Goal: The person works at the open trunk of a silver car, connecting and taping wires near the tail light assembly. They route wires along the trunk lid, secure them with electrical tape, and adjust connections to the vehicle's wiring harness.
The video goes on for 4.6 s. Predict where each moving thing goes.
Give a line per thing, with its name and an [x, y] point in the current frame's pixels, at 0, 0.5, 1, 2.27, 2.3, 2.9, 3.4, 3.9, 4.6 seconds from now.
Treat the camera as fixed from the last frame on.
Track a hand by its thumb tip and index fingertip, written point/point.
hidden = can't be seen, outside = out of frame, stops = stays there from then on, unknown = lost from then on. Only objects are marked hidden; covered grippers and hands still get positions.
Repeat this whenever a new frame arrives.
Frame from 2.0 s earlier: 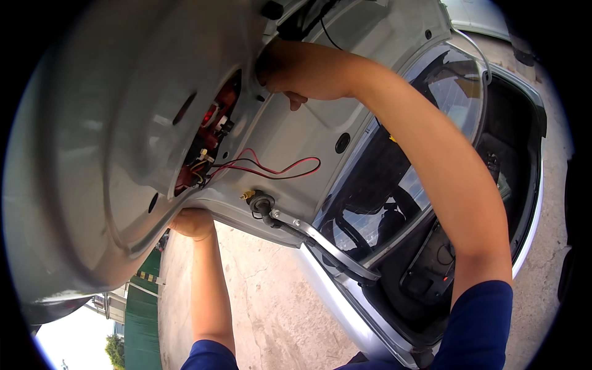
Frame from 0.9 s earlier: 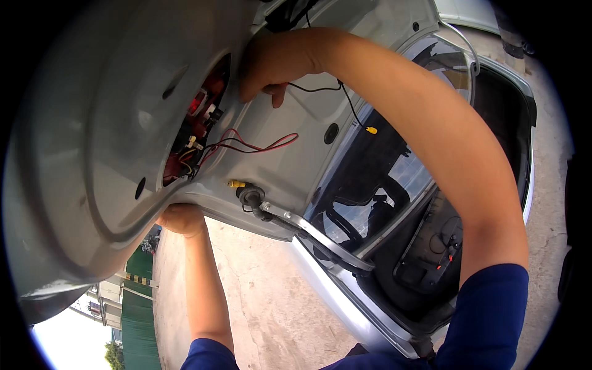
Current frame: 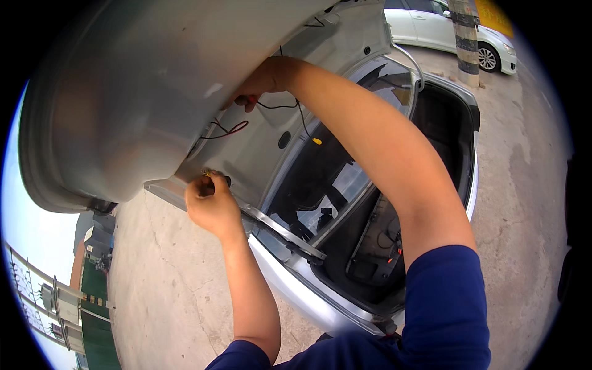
wire bundle with yellow male RCA plug: [207, 175] [187, 215] [207, 198] [206, 215] [207, 216] [219, 226] [222, 228] [220, 218] [215, 235]
black cable with yellow female RCA socket: [316, 142] [311, 141] [316, 139] [316, 138] [313, 140] [284, 133] [259, 122] hidden hidden
left hand: [214, 173]/[211, 182] [188, 213]/[189, 212] [211, 195]/[205, 192] [211, 203]/[212, 202] [211, 204]/[212, 203] [221, 227]/[223, 225] [224, 232]/[227, 230] [220, 220]/[221, 216] [206, 208]/[213, 197]
right hand: [220, 110]/[210, 104] [224, 105]/[216, 103] [221, 104]/[212, 100] [246, 75]/[235, 68] [242, 76]/[235, 69] [246, 83]/[245, 73] [241, 93]/[242, 99] [242, 61]/[235, 66] [231, 68]/[223, 76]

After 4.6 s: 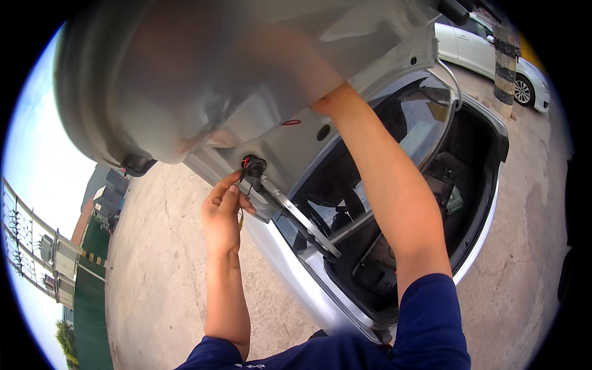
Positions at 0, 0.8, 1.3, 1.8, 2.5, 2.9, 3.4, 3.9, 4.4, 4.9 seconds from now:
silver trunk lid: [278, 69] [278, 69] [278, 69] [278, 69] [278, 69] [278, 69] [294, 72] [287, 76] [287, 73] [289, 70]
wire bundle with yellow male RCA plug: [241, 215] [243, 189] [243, 170] [251, 221] [247, 223] [261, 229] [249, 223] [225, 186] [228, 185] [230, 180]
left hand: [235, 186]/[244, 175] [240, 187]/[243, 175] [238, 171]/[244, 178] [244, 172]/[252, 179] [240, 174]/[248, 180] [247, 177]/[254, 186] [225, 204]/[232, 212] [235, 183]/[223, 174] [233, 186]/[216, 170] [292, 192]/[272, 165]
right hand: [287, 49]/[277, 55] [291, 54]/[280, 62] [310, 49]/[303, 54] [291, 60]/[284, 66] [258, 175]/[258, 159] [267, 177]/[275, 173] [252, 186]/[249, 169] [250, 201]/[248, 184] [264, 179]/[269, 168] [275, 174]/[277, 165]

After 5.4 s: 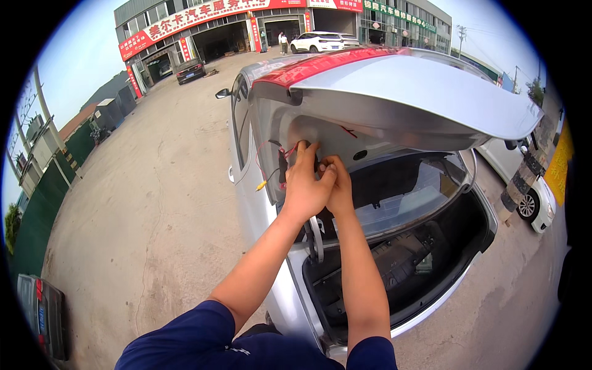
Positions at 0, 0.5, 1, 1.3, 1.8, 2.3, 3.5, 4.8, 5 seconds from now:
wire bundle with yellow male RCA plug: [262, 185] [262, 185] [262, 185] [262, 185] [262, 185] [262, 185] [248, 151] [261, 171] [265, 167]
left hand: [332, 169]/[317, 145] [329, 152]/[326, 137] [292, 151]/[309, 130] [287, 156]/[299, 133] [285, 159]/[301, 137] [286, 168]/[287, 145] [276, 151]/[270, 152] [288, 158]/[288, 164] [286, 174]/[282, 174]
right hand: [321, 168]/[323, 166] [329, 164]/[327, 163] [322, 158]/[321, 160] [373, 114]/[367, 111] [370, 85]/[365, 91] [378, 87]/[371, 86] [375, 98]/[373, 100] [299, 160]/[313, 146] [296, 154]/[310, 143]

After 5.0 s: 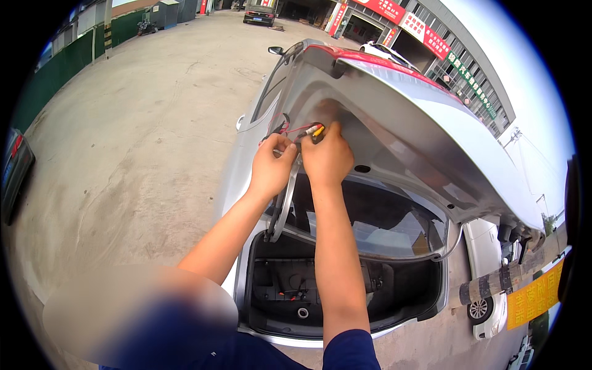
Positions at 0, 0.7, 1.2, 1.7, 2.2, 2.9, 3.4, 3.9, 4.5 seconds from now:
wire bundle with yellow male RCA plug: [278, 131] [272, 158] [273, 145] [268, 151] [318, 144] [320, 141] [320, 151] [319, 152] [320, 146]
black cable with yellow female RCA socket: [318, 131] [331, 137] [330, 138] [330, 138] [330, 136] [329, 137] [328, 136] stops
left hand: [292, 148]/[289, 146] [288, 163]/[282, 132] [275, 152]/[291, 138] [280, 151]/[281, 161] [321, 152]/[324, 143] [322, 148]/[317, 144] [322, 152]/[318, 150] [324, 152]/[317, 154] [324, 148]/[317, 147]
right hand: [312, 136]/[329, 134] [330, 141]/[337, 144] [329, 142]/[333, 147] [328, 143]/[331, 147] [334, 142]/[332, 143] [337, 137]/[333, 142] [334, 137]/[329, 143] [333, 135]/[328, 142] [330, 134]/[326, 140]

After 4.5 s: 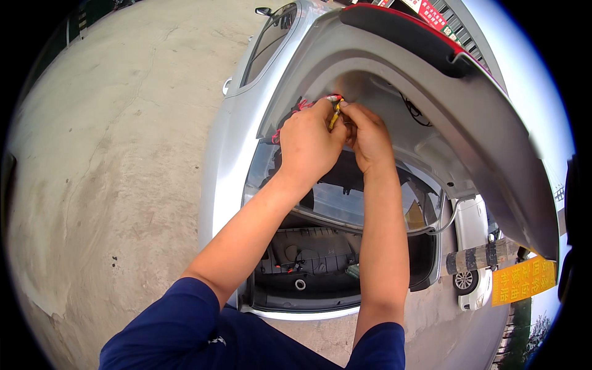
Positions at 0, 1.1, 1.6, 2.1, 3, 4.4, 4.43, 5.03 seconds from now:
wire bundle with yellow male RCA plug: [334, 119] [318, 98] [320, 100] [320, 100] [320, 100] [327, 98] [329, 97] [340, 119]
white tape roll: [300, 284] [300, 284] [300, 284] [299, 282] [328, 288] [355, 145] [355, 142] [359, 136]
left hand: [338, 122]/[330, 120] [313, 84]/[308, 90] [284, 99]/[277, 74] [246, 263]/[253, 259] [303, 287]/[312, 280] [325, 106]/[316, 94] [325, 105]/[316, 94] [331, 120]/[327, 102]
right hand: [343, 105]/[338, 111] [307, 238]/[302, 237] [289, 279]/[287, 279] [290, 284]/[291, 284] [300, 299]/[306, 291] [352, 117]/[344, 123] [351, 114]/[344, 119] [355, 116]/[347, 115]

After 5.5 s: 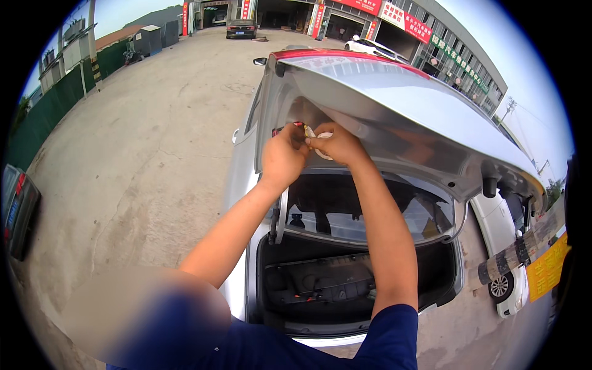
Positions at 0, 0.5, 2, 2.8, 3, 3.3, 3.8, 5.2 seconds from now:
white tape roll: [326, 145] [315, 152] [317, 134] [322, 147] [316, 151] [318, 158] [318, 182] [314, 178]
left hand: [303, 144]/[298, 134] [294, 136]/[287, 130] [307, 156]/[301, 137] [308, 144]/[305, 140] [310, 134]/[307, 143] [307, 133]/[301, 141] [306, 133]/[296, 139] [307, 157]/[296, 139]
right hand: [305, 140]/[314, 138] [299, 142]/[302, 144] [307, 141]/[312, 138] [317, 134]/[319, 140] [318, 137]/[319, 145] [318, 143]/[312, 150] [321, 171]/[313, 180] [314, 170]/[309, 181]

